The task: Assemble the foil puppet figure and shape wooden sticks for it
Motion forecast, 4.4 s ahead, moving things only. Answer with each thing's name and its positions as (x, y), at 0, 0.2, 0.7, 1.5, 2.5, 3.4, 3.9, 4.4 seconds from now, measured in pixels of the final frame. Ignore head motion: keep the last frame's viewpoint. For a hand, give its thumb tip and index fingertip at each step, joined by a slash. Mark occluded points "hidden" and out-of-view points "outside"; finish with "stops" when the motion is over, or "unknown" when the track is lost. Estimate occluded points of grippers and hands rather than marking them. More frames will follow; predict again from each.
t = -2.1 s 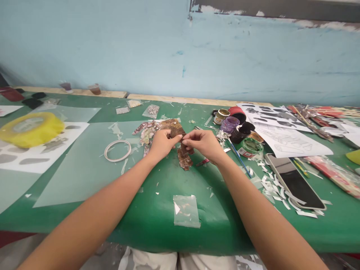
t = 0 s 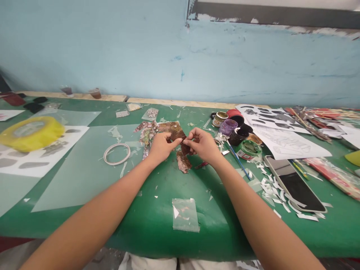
foil puppet figure: (165, 128) (165, 127) (166, 126) (156, 144) (159, 138) (161, 128) (159, 129) (162, 125)
left hand: (182, 139)/(174, 146) (182, 140)/(174, 146) (185, 140)/(182, 140) (184, 143)/(185, 141) (186, 139)/(182, 140) (187, 138)/(182, 138) (186, 141)/(184, 139) (180, 134)/(175, 143)
right hand: (183, 141)/(191, 139) (184, 141)/(190, 140) (185, 138)/(187, 139) (191, 138)/(186, 138) (189, 135)/(180, 138) (186, 136)/(184, 136) (184, 141)/(185, 141) (185, 140)/(186, 142)

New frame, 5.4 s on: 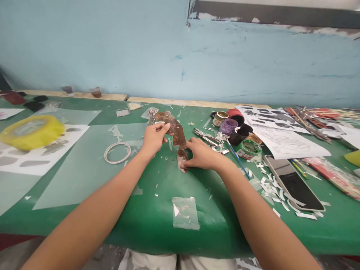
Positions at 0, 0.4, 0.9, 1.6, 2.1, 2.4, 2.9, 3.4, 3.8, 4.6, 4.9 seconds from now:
foil puppet figure: (166, 118) (166, 117) (164, 122) (165, 124) (165, 124) (165, 124) (164, 122) (128, 97) (123, 97) (129, 100) (131, 101)
foil puppet leg piece: (182, 160) (201, 131) (188, 140) (191, 140) (191, 140) (190, 140) (188, 138) (156, 111) (150, 110) (157, 113) (159, 113)
left hand: (171, 123)/(168, 132) (173, 124)/(168, 130) (179, 130)/(175, 137) (185, 135)/(178, 140) (183, 134)/(177, 141) (183, 134)/(177, 142) (181, 131)/(174, 139) (144, 105)/(142, 114) (140, 105)/(139, 116) (146, 108)/(144, 118) (147, 109)/(144, 118)
right hand: (182, 164)/(181, 152) (203, 127)/(198, 124) (185, 136)/(189, 129) (186, 137)/(191, 133) (185, 136)/(191, 133) (186, 136)/(191, 133) (187, 135)/(192, 131) (158, 143)/(154, 143) (141, 144)/(144, 145) (146, 146)/(147, 147) (150, 147)/(149, 149)

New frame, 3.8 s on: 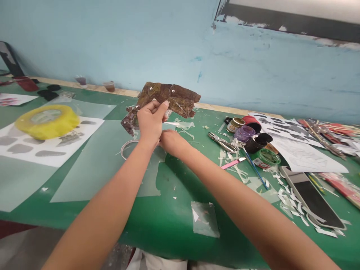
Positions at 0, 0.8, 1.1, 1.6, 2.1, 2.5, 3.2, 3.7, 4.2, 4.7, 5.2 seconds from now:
foil puppet figure: (151, 92) (157, 97) (158, 98) (179, 113) (187, 121) (187, 122) (185, 122) (185, 122) stops
foil puppet leg piece: (183, 108) (187, 112) (187, 112) (200, 129) (206, 134) (206, 134) (204, 136) (204, 136) (204, 138) (204, 139) (208, 143)
left hand: (166, 102)/(164, 113) (172, 106)/(168, 116) (173, 107)/(168, 116) (190, 123)/(183, 132) (199, 132)/(192, 140) (200, 133)/(194, 140) (197, 132)/(189, 140) (200, 133)/(194, 140) (200, 134)/(194, 141) (201, 135)/(195, 140) (207, 137)/(196, 140)
right hand: (157, 142)/(158, 143) (163, 144)/(162, 146) (167, 146)/(165, 148) (198, 139)/(199, 141) (202, 138)/(204, 138) (207, 136)/(204, 135) (205, 136)/(203, 135) (204, 137)/(206, 136) (203, 137)/(208, 137) (202, 137)/(207, 137) (204, 136)/(210, 140)

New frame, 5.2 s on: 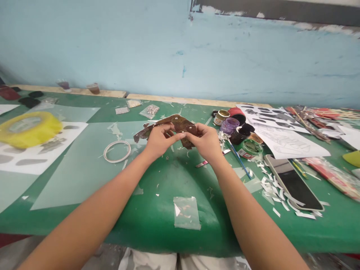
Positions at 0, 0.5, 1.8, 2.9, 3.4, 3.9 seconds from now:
foil puppet figure: (166, 121) (159, 137) (160, 128) (163, 120) (164, 121) (168, 112)
right hand: (183, 133)/(190, 137) (187, 139)/(182, 133) (187, 134)/(181, 133) (183, 133)/(183, 136) (183, 135)/(184, 138) (189, 127)/(187, 131)

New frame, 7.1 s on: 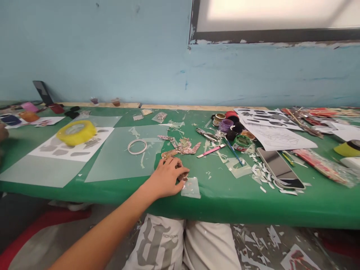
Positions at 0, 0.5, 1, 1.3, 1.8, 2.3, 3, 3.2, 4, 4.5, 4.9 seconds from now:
foil puppet figure: (175, 151) (176, 151) (179, 150) (180, 150) (179, 152) (178, 151) (181, 151) (180, 151) (184, 146) stops
left hand: (183, 181)/(188, 172) (175, 174)/(179, 166) (181, 174)/(183, 161) (188, 172)/(187, 160) (167, 142)/(170, 135) (166, 145)/(168, 139) (182, 159)/(178, 149) (187, 172)/(178, 152) (179, 157)/(181, 147) (181, 165)/(181, 159) (182, 166)/(188, 164)

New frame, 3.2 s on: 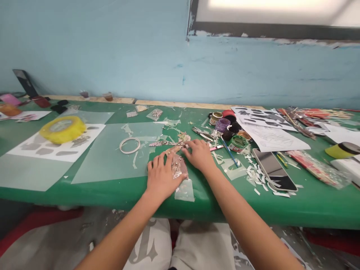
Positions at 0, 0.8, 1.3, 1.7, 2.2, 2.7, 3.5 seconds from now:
foil puppet leg piece: (180, 170) (184, 168) (181, 173) (183, 170) (184, 170) (185, 172) (189, 165)
left hand: (182, 173)/(173, 152) (173, 157)/(176, 146) (175, 166)/(176, 159) (176, 167)/(182, 165) (173, 167)/(183, 158) (174, 164)/(178, 152) (168, 162)/(176, 151)
right hand: (185, 147)/(186, 143) (189, 143)/(182, 144) (186, 159)/(181, 156) (185, 168)/(183, 168) (184, 172)/(182, 159) (183, 174)/(181, 161) (189, 167)/(187, 161)

